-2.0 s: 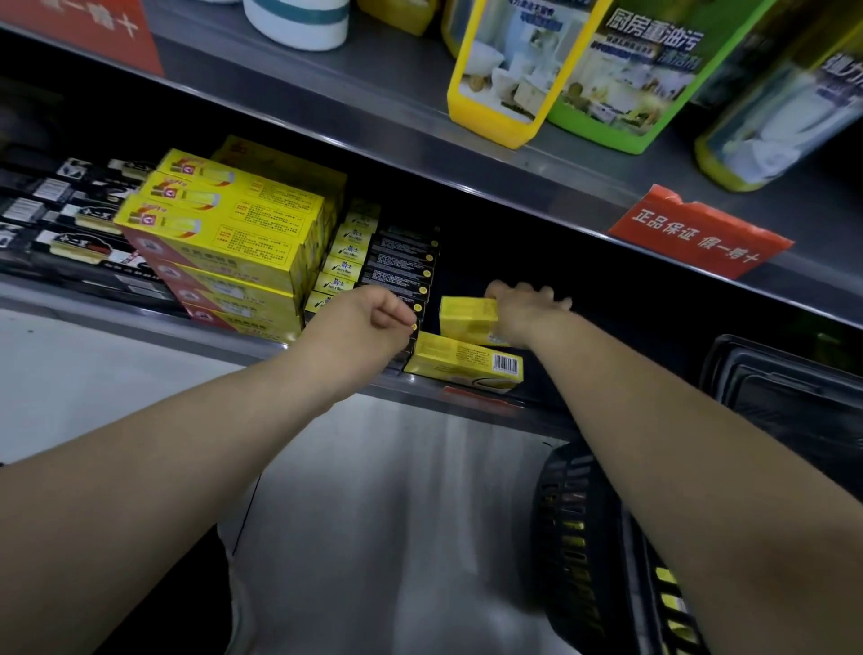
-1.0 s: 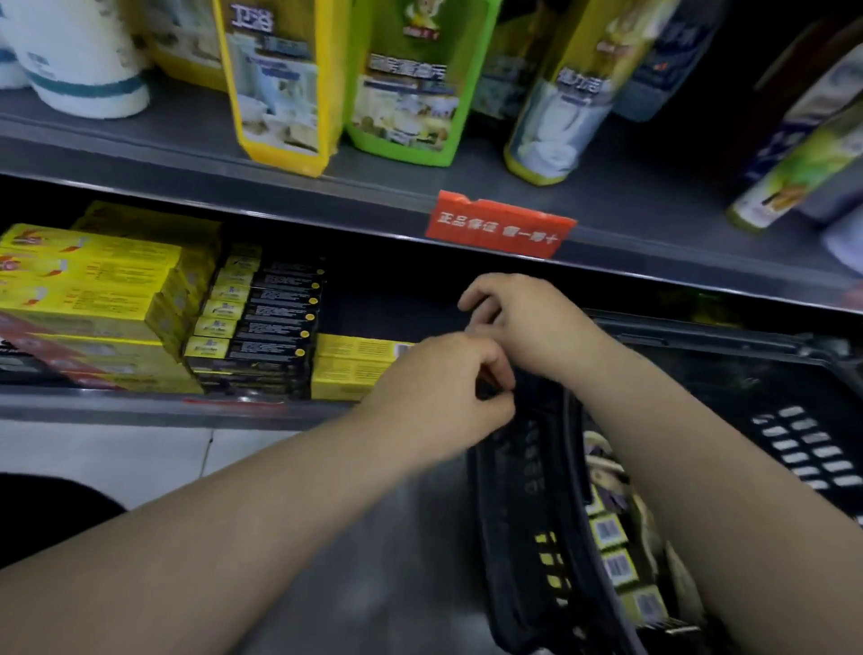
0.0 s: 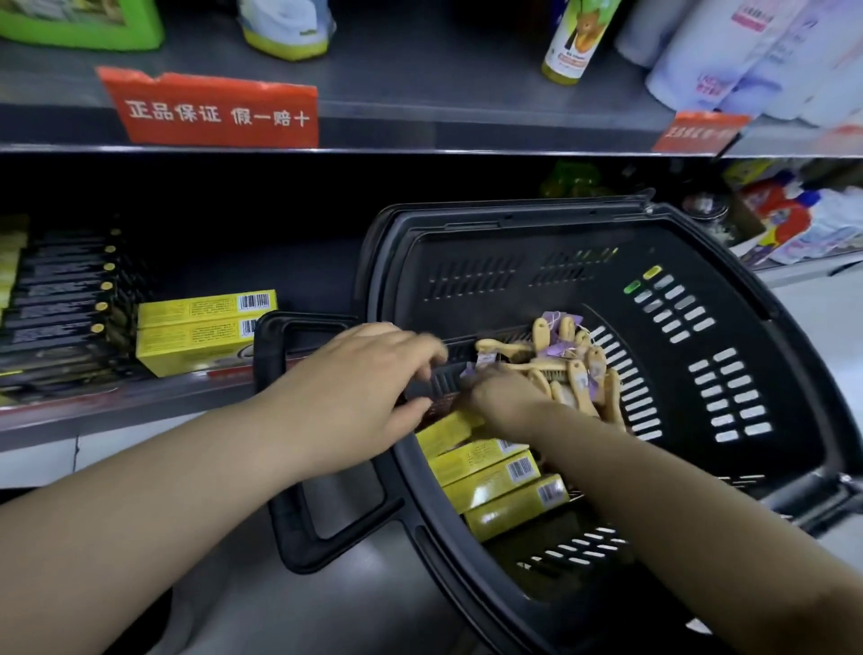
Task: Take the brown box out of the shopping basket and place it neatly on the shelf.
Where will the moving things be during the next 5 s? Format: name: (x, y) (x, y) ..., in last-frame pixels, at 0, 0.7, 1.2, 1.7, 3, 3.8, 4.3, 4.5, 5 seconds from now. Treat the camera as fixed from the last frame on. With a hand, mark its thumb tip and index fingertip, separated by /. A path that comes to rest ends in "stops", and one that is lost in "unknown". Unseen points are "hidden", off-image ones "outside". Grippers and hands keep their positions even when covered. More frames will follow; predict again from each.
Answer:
yellow shoe polish box: (448, 432) (462, 321) (427, 285) (361, 299) outside outside (31, 300) (58, 291) (189, 226)
yellow shoe polish box: (475, 458) (475, 458) (457, 466) (499, 347) (180, 242) (194, 284) (204, 284) stops
left hand: (445, 393)/(463, 352) (466, 323)/(465, 316) (468, 264)/(496, 301) (397, 290)/(413, 327) outside outside/(14, 293) (55, 308)/(41, 286) (57, 336)/(59, 304) (68, 310)/(52, 261)
right hand: (472, 427)/(459, 398) (511, 335)/(515, 281) (489, 492)/(453, 436) (496, 322)/(511, 345) (200, 242)/(206, 199) (215, 294)/(215, 257) (123, 252)/(136, 247) (174, 261)/(170, 247) (232, 224)/(246, 189)

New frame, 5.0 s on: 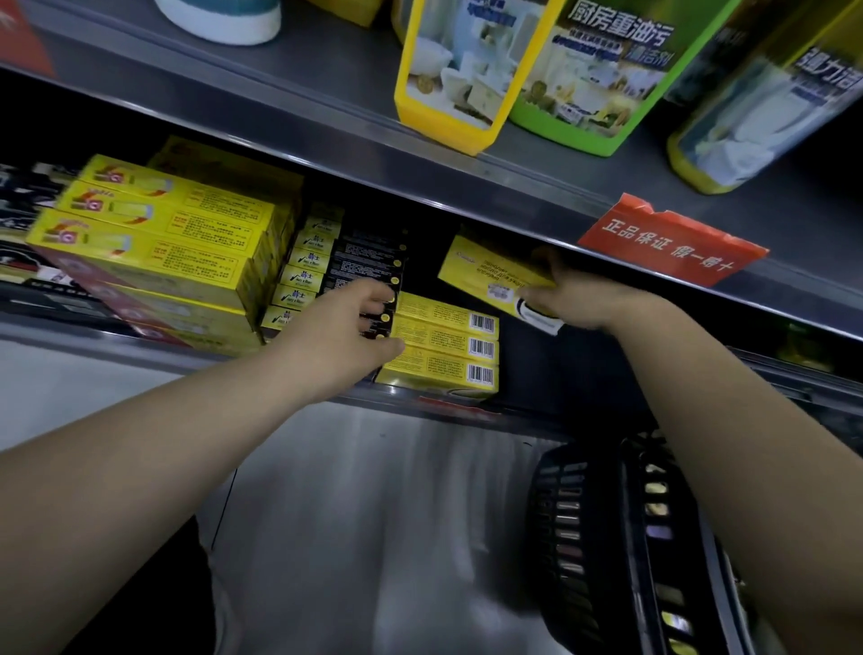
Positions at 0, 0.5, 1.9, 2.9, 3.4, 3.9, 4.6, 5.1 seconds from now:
yellow shoe polish box: (499, 284) (439, 294) (447, 294) stops
yellow shoe polish box: hidden hidden (647, 624) outside outside outside (857, 542) (452, 383)
yellow shoe polish box: outside outside outside outside outside outside (841, 580) (573, 389)
left hand: (408, 338)/(397, 283) (413, 325)/(417, 306) (800, 602)/(795, 586) outside/(833, 560) outside/(862, 541) outside/(855, 554) (812, 410)/(784, 452) (472, 322)/(501, 343)
right hand: (516, 285)/(528, 251) (460, 306)/(457, 278) (639, 614)/(616, 571) (817, 571)/outside outside/(634, 603) (668, 567)/(664, 565) (804, 429)/(755, 459) (536, 362)/(537, 372)

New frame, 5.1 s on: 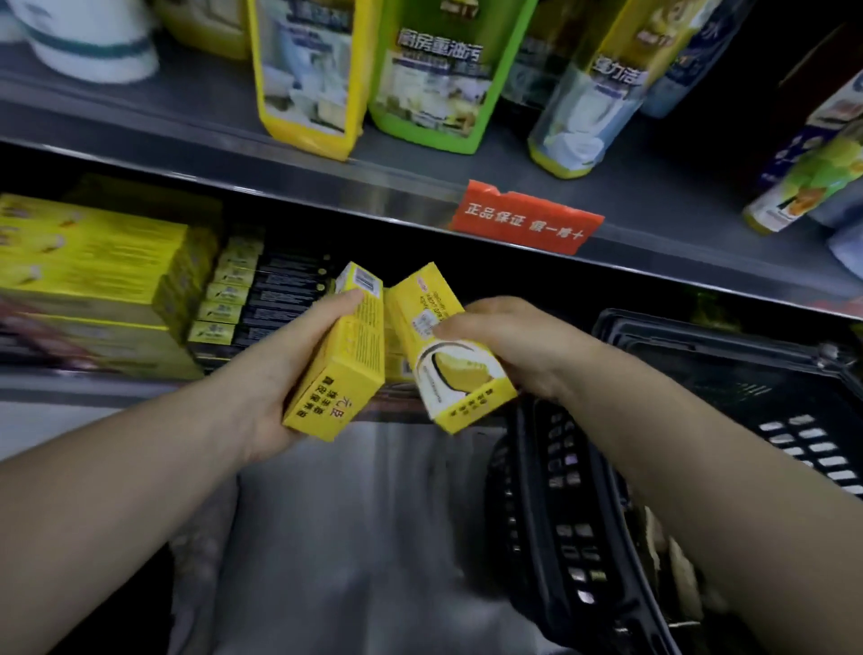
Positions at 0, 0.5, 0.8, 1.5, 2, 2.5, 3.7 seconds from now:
yellow shoe polish box: (338, 354) (272, 320) (269, 312) (361, 332) (367, 290) (371, 264) (446, 274)
yellow shoe polish box: (448, 347) (391, 263) (370, 279) stops
left hand: (366, 305)/(400, 323) (272, 280)/(300, 293) (262, 277)/(287, 285) (321, 275)/(342, 293) (339, 300)/(346, 291) (362, 311)/(372, 309) (671, 460)/(660, 454)
right hand: (432, 335)/(434, 344) (406, 251)/(412, 243) (383, 288)/(375, 264) (389, 358)/(384, 304) unknown

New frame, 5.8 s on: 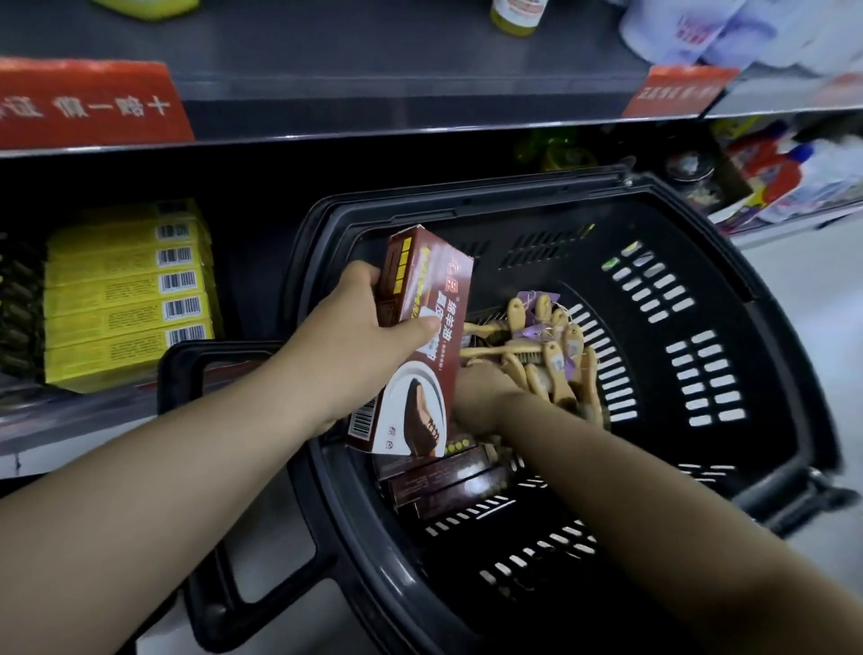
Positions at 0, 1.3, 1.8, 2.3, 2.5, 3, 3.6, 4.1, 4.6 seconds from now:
brown shoe polish box: (413, 340) (394, 280) (389, 267) (401, 259) (399, 260) (366, 257) (359, 272) (199, 278) outside
brown shoe polish box: hidden (455, 331) (449, 322) (445, 323) (444, 327) (431, 310) (387, 342) (252, 362) (24, 365)
brown shoe polish box: (424, 454) (424, 454) (424, 454) (462, 421) (477, 408) (587, 322) (481, 314) (332, 342) (93, 281)
left hand: (438, 309)/(403, 279) (464, 295)/(410, 270) (461, 299)/(409, 256) (462, 316)/(420, 249) (465, 315)/(420, 256) (441, 258)/(418, 282) (436, 261)/(456, 301) (291, 296)/(287, 299) (70, 307)/(51, 370)
right hand: (444, 410)/(442, 389) (463, 341)/(453, 308) unknown

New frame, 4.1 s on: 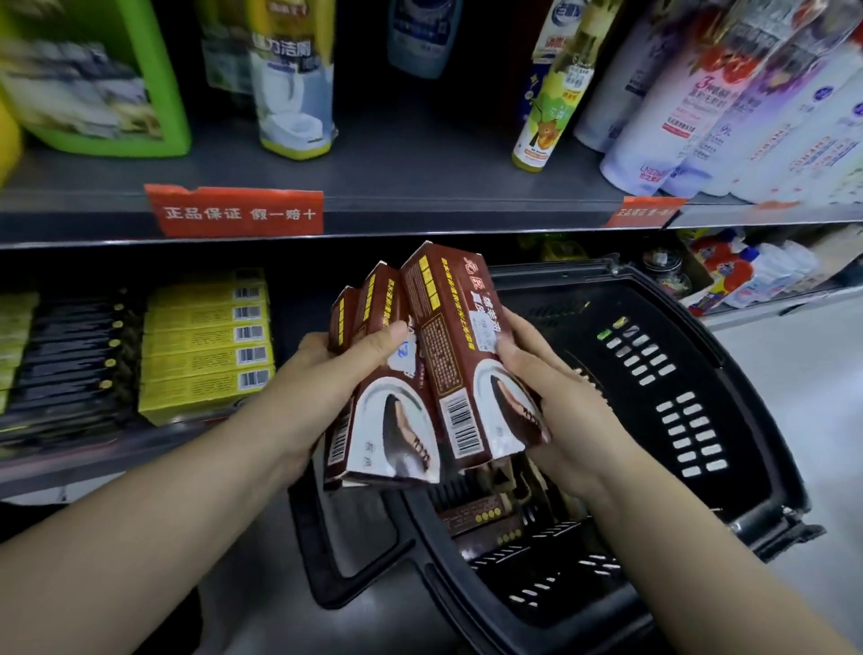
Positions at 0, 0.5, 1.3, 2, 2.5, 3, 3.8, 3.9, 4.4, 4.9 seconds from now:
brown shoe polish box: (343, 324) (162, 344) (154, 362) (116, 349) (145, 341) (166, 339) (211, 372) (212, 371) (228, 362) (308, 316)
brown shoe polish box: (384, 378) (278, 374) (272, 376) (230, 378) (241, 374) (270, 357) (337, 343) (332, 347) (336, 347) (305, 347)
brown shoe polish box: (472, 354) (279, 321) (334, 326) (319, 361) (323, 368) (316, 365) (299, 357) stops
left hand: (420, 335)/(380, 344) (244, 341)/(242, 380) (222, 339)/(198, 368) (193, 343)/(136, 354) (216, 337)/(160, 343) (230, 319)/(194, 335) (178, 326)/(170, 338) (178, 327)/(169, 338) (192, 323)/(191, 332) (247, 336)/(247, 337)
right hand: (494, 343)/(478, 307) (324, 303)/(308, 298) (347, 315)/(346, 322) (349, 374)/(321, 347) (347, 374)/(317, 351) (254, 324)/(255, 343) (341, 348)/(331, 330) (334, 352)/(323, 333) (338, 364)/(345, 319) (312, 301)/(313, 304)

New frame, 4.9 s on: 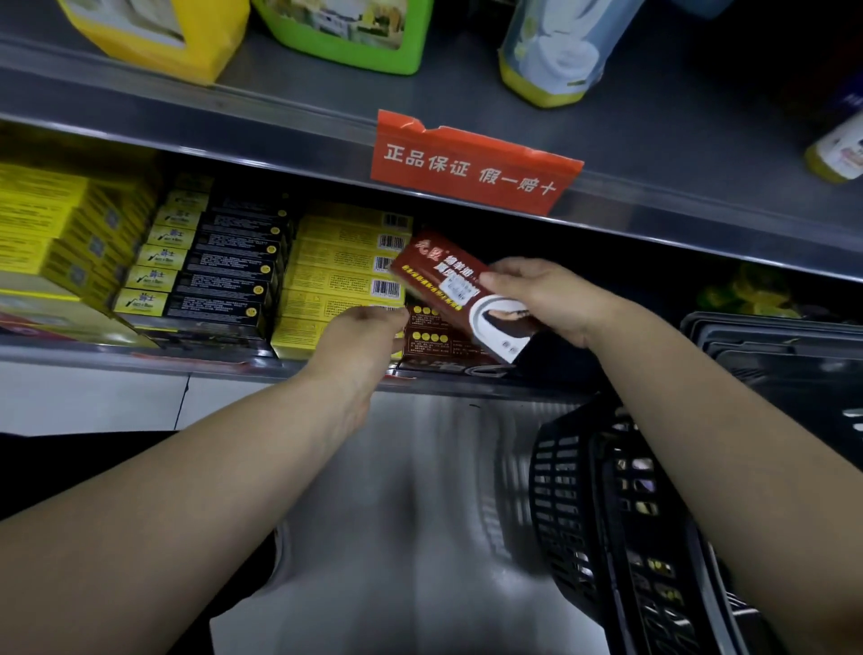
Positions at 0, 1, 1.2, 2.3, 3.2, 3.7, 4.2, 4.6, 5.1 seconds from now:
brown shoe polish box: hidden hidden hidden (623, 553) (758, 450) (757, 449) (751, 447) (711, 422) (618, 406)
brown shoe polish box: hidden hidden hidden (717, 629) (717, 629) (717, 629) (695, 594) outside hidden
left hand: (405, 307)/(407, 312) (512, 331)/(525, 320) (634, 390)/(644, 369) (766, 520)/(723, 520) (785, 449)/(762, 422) (789, 461)/(738, 397) (791, 460)/(729, 397) (731, 415)/(708, 400) (717, 346)/(708, 395)
right hand: (476, 282)/(472, 282) (515, 310)/(503, 285) (673, 380)/(654, 350) (618, 545)/(611, 510) (744, 498)/(792, 431) unknown

